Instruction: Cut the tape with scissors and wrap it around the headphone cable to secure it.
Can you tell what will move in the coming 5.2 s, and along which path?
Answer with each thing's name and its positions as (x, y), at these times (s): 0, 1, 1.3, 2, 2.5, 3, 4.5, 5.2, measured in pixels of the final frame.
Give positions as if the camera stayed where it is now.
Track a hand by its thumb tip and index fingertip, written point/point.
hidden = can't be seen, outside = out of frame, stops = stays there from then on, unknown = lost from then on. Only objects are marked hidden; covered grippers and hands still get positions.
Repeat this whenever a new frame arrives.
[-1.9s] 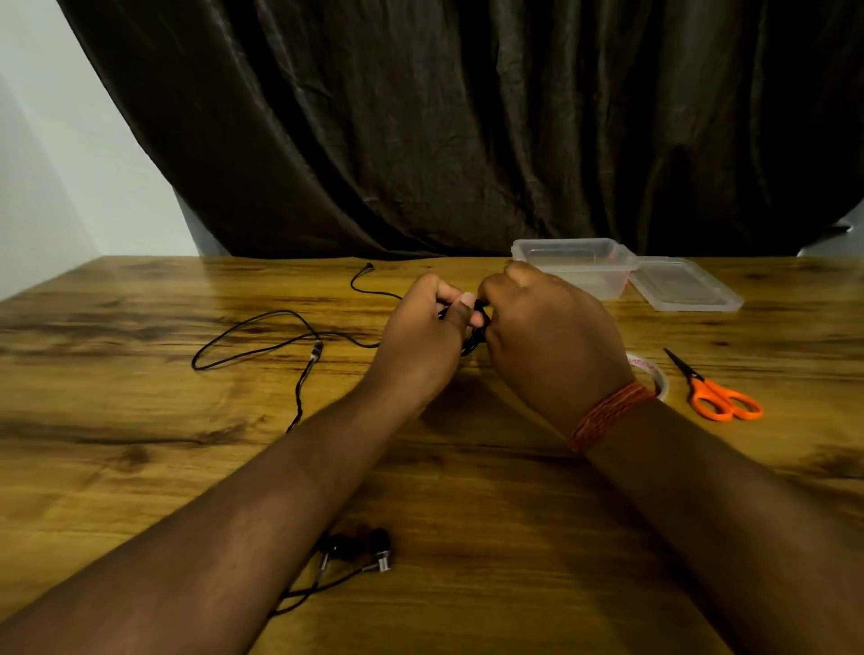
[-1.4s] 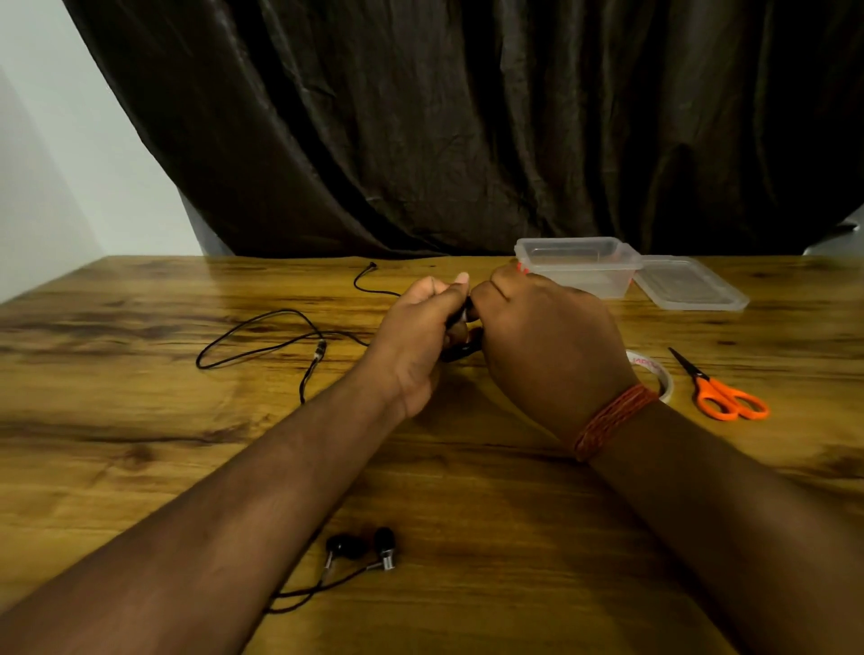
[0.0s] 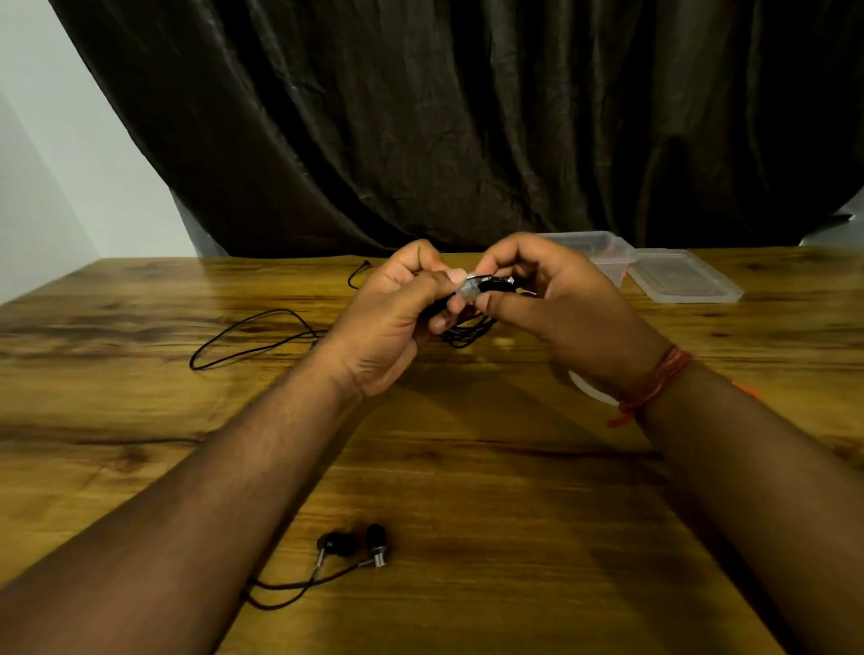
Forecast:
coiled black headphone cable bundle: (468, 309) (486, 319) (485, 315) (480, 328) (477, 325) (476, 329) (506, 347) (494, 342)
left hand: (460, 276)/(440, 277) (472, 289)/(472, 285) (467, 290)/(469, 291) (473, 289)/(475, 293) (472, 287)/(474, 289) (467, 291)/(474, 293) (502, 327)/(510, 324) (487, 315)/(482, 315)
right hand: (479, 297)/(477, 278) (477, 299)/(485, 283) (481, 318)/(482, 284) (482, 290)/(482, 290) (476, 325)/(479, 295) (482, 315)/(482, 304) (504, 313)/(500, 321) (483, 290)/(503, 251)

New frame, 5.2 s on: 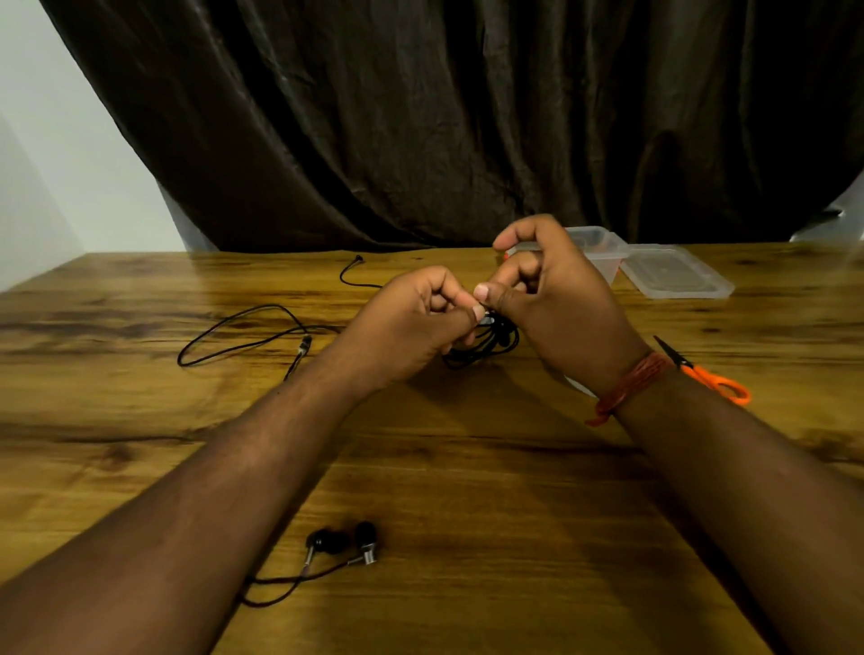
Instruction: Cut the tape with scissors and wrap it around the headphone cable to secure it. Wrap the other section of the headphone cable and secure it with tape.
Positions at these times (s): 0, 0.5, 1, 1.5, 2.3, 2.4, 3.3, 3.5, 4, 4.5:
coiled black headphone cable bundle: (486, 338) (472, 341) (457, 330) (451, 334) (475, 342) (480, 352) (518, 388) stops
black earphones with silver earbuds: (304, 346) (304, 346) (304, 346) (304, 346) (304, 346) (304, 346) (304, 346) (304, 346) (304, 346) (328, 513)
left hand: (479, 311)/(474, 311) (470, 304)/(465, 309) (453, 295)/(454, 298) (449, 305)/(455, 307) (474, 305)/(479, 310) (478, 311)/(483, 308) (473, 320)/(479, 320) (451, 285)/(462, 290) (386, 215)/(399, 220) (363, 202)/(373, 205)
right hand: (474, 285)/(495, 246) (474, 295)/(482, 255) (472, 303)/(458, 271) (469, 313)/(448, 291) (480, 310)/(471, 287) (477, 321)/(478, 299) (522, 344)/(530, 354) (531, 302)/(542, 315) (392, 435)/(386, 417) (374, 491)/(358, 478)

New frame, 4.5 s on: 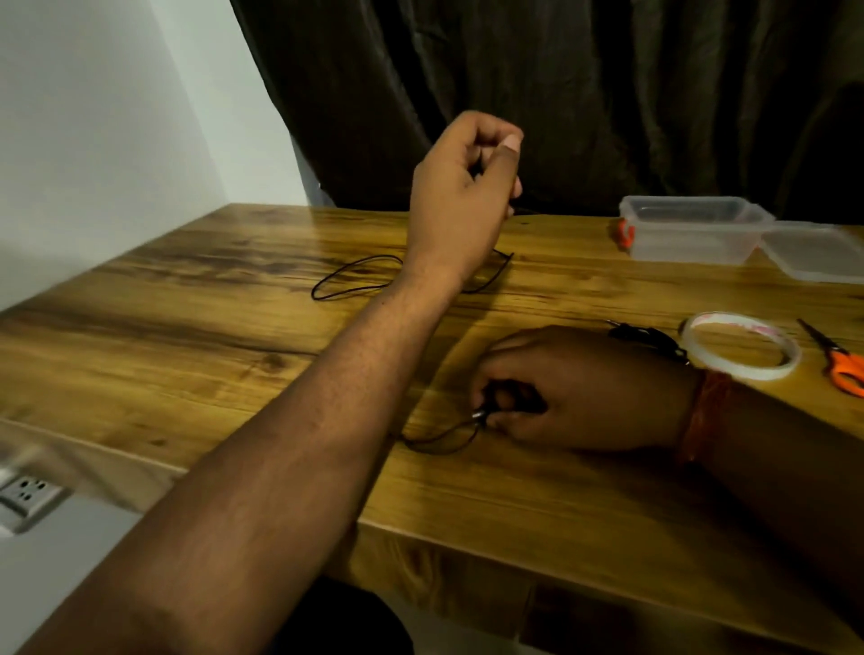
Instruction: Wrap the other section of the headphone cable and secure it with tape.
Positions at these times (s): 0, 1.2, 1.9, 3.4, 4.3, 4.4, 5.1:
black earphones with silver earbuds: (456, 425) (402, 292) (397, 312) (524, 312) (481, 310) (483, 310) (476, 297)
left hand: (507, 148)/(517, 152) (395, 289)/(395, 298) (425, 288)/(434, 293) (542, 241)/(565, 242) (502, 213)/(525, 209) (517, 229)/(537, 242) (486, 175)/(512, 174)
right hand: (491, 419)/(477, 406) (496, 247)/(508, 246) (444, 276)/(433, 266) (569, 217)/(564, 225) (511, 255)/(505, 257) (533, 238)/(522, 244) (498, 268)/(488, 281)

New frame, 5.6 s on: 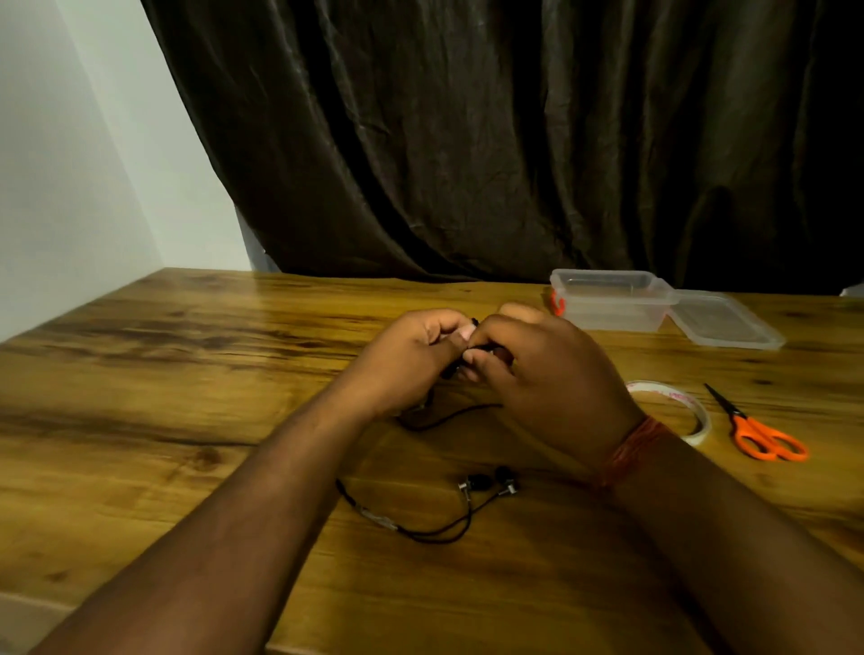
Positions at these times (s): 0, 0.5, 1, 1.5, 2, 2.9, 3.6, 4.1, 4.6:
black earphones with silver earbuds: (435, 408) (443, 404) (451, 401) (469, 399) (471, 371) (480, 355) (482, 366) (451, 332) (457, 346)
left hand: (468, 328)/(479, 354) (472, 332)/(489, 350) (456, 304)/(477, 315) (469, 317)/(485, 331) (462, 315)/(477, 335) (467, 321)/(483, 343) (473, 326)/(489, 340) (434, 290)/(460, 287) (455, 315)/(473, 309)
right hand: (472, 347)/(476, 350) (499, 314)/(495, 325) (471, 349)/(468, 359) (491, 318)/(481, 332) (464, 351)/(465, 361) (461, 356)/(470, 363) (493, 315)/(482, 327) (463, 358)/(455, 370) (450, 364)/(447, 380)

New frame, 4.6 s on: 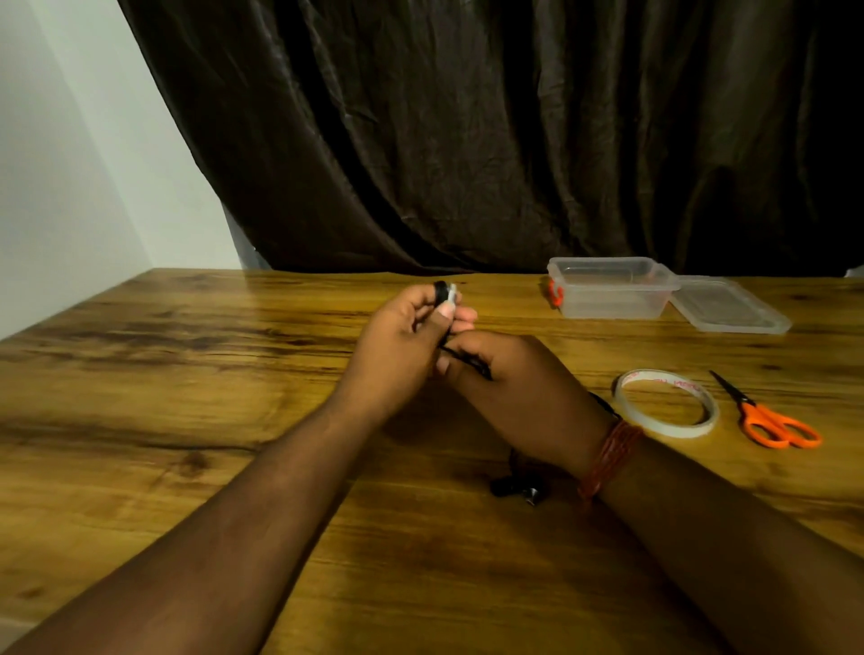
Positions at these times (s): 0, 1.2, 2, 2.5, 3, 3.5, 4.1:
black earphones with silver earbuds: (451, 338) (444, 306) (459, 325) (456, 370) (468, 358) stops
left hand: (449, 306)/(467, 299) (427, 276)/(453, 271) (456, 317)/(474, 321) (460, 356)/(489, 371) (462, 350)/(483, 353) (465, 336)/(461, 332) (466, 337)/(464, 328)
right hand: (444, 357)/(442, 374) (462, 331)/(447, 346) (467, 357)/(450, 341) (470, 357)/(468, 350) (467, 340)/(467, 330) (475, 326)/(472, 325) (479, 337)/(471, 319)

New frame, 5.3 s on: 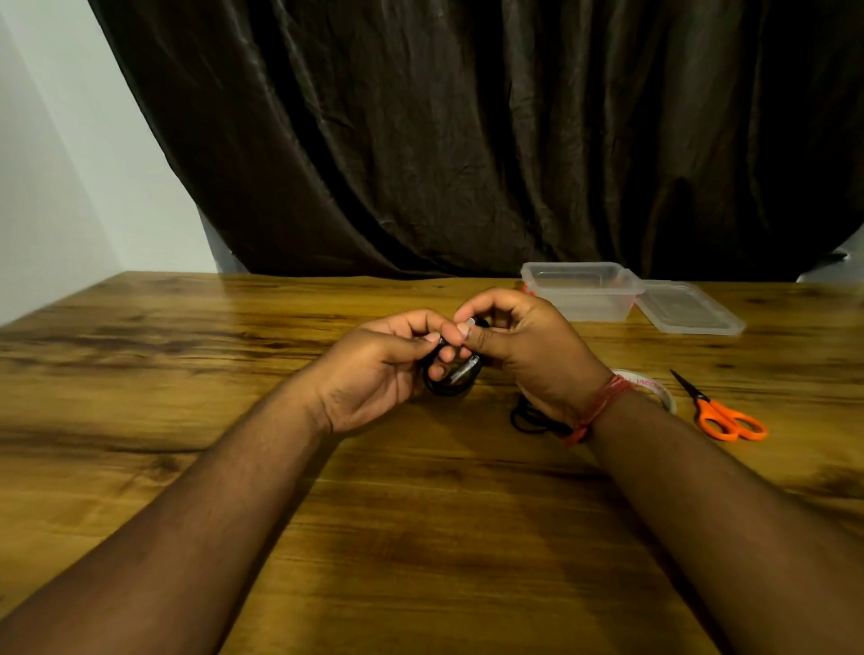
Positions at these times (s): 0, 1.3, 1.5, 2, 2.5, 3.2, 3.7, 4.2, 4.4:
black earphones with silver earbuds: (454, 362) (450, 330) (451, 331) (469, 315) (465, 316) (472, 324) (450, 303) (416, 275) (431, 287)
roll of clear tape: (640, 393) (640, 393) (626, 404) (553, 366) (531, 373) (532, 368) (515, 368) (472, 398) (466, 400)
left hand: (438, 345)/(461, 339) (456, 344)/(470, 348) (466, 352)/(471, 346) (512, 377)/(497, 336) (491, 369)/(492, 338) (489, 358)/(491, 357) (462, 328)/(467, 332) (433, 304)/(436, 308) (436, 306)/(440, 310)
right hand: (456, 332)/(454, 320) (615, 388)/(614, 381) (620, 432)/(624, 414) (559, 395)/(543, 383) (545, 403)/(532, 394) (539, 395)/(529, 386) (532, 397)/(512, 377) (481, 414)/(477, 424) (474, 425)/(474, 432)

